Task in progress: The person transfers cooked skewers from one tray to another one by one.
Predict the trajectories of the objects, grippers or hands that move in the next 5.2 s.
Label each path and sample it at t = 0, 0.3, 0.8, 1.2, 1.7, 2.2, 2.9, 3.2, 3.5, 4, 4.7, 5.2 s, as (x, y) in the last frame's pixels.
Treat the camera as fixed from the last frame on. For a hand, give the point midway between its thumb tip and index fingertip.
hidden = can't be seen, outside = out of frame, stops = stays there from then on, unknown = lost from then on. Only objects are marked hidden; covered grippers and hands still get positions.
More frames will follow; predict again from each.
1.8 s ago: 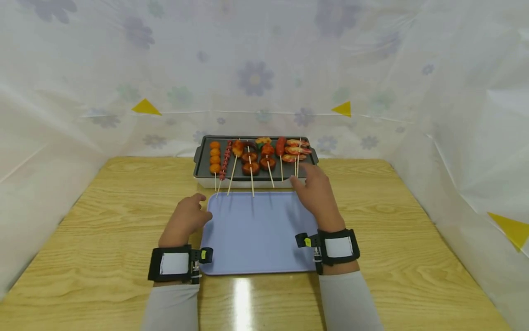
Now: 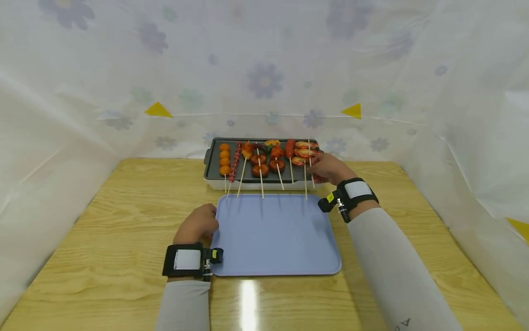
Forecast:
shrimp skewer: (309, 154) (312, 151) (315, 147) (319, 146) (325, 154) (326, 174) (324, 204) (321, 212) (319, 215) stops
right hand: (312, 169) (314, 168) (318, 168) (321, 170) (325, 180) (333, 197) (335, 228) (332, 235) (329, 240) (328, 245) (318, 231) (315, 218)

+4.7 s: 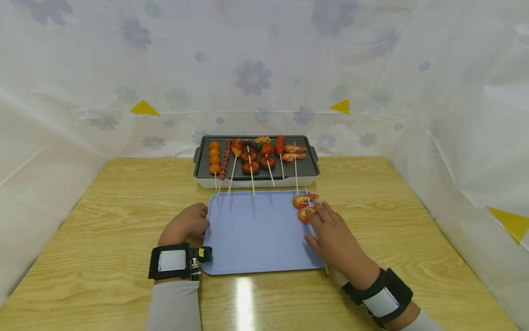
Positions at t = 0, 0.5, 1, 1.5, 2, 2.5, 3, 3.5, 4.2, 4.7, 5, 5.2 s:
shrimp skewer: (293, 156) (293, 156) (293, 156) (293, 156) (295, 158) (299, 163) (299, 167) (301, 166) (301, 171) (300, 185) (303, 196) (302, 199)
right hand: (309, 226) (305, 213) (296, 182) (294, 170) (302, 174) (307, 176) (307, 180) (309, 182) (310, 190) (310, 206) (315, 214) (316, 220)

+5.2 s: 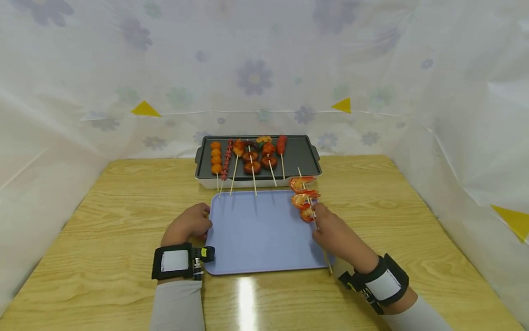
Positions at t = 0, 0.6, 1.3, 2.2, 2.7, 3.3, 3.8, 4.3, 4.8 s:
shrimp skewer: (303, 199) (301, 210) (297, 214) stops
right hand: (318, 220) (315, 229) (311, 235) (305, 215) (307, 212) (306, 207) (302, 184) (297, 173) (295, 167)

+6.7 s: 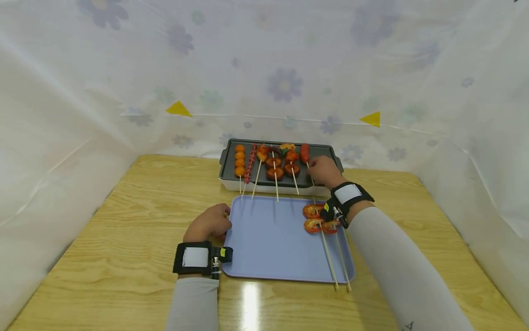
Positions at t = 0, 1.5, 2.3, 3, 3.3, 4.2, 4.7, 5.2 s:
red sausage skewer: (306, 159) (313, 165) (315, 194) (304, 214) (303, 218) (301, 222) stops
right hand: (314, 172) (318, 185) (322, 218) (314, 235) (313, 240) (307, 240) (310, 223) (313, 199)

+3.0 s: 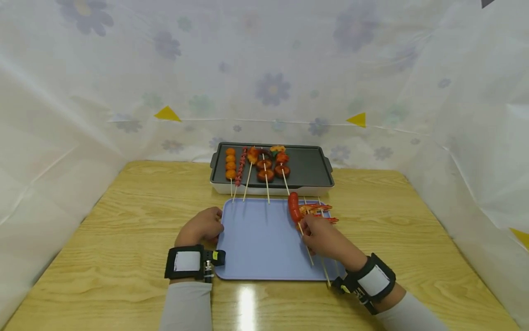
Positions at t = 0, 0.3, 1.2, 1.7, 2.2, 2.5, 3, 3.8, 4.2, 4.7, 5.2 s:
right hand: (305, 235) (305, 239) (298, 240) (300, 222) (303, 199) (305, 194) (302, 183) (288, 178) (287, 180) (289, 183) (289, 187)

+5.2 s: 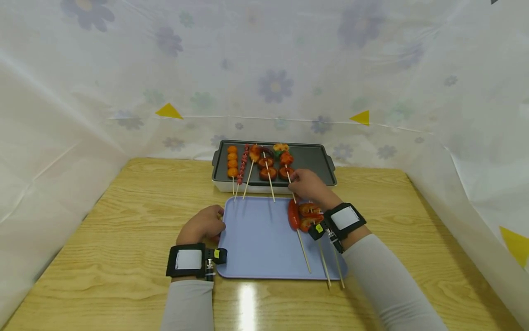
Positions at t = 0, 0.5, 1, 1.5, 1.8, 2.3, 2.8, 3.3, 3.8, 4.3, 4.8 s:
mixed vegetable skewer: (286, 163) (287, 164) (287, 163) (288, 162) (291, 160) (293, 166) (293, 178) (296, 195) (288, 209) (285, 214) (285, 220)
right hand: (292, 185) (292, 188) (292, 188) (293, 187) (296, 188) (296, 198) (299, 213) (304, 230) (300, 244) (298, 249) (297, 255)

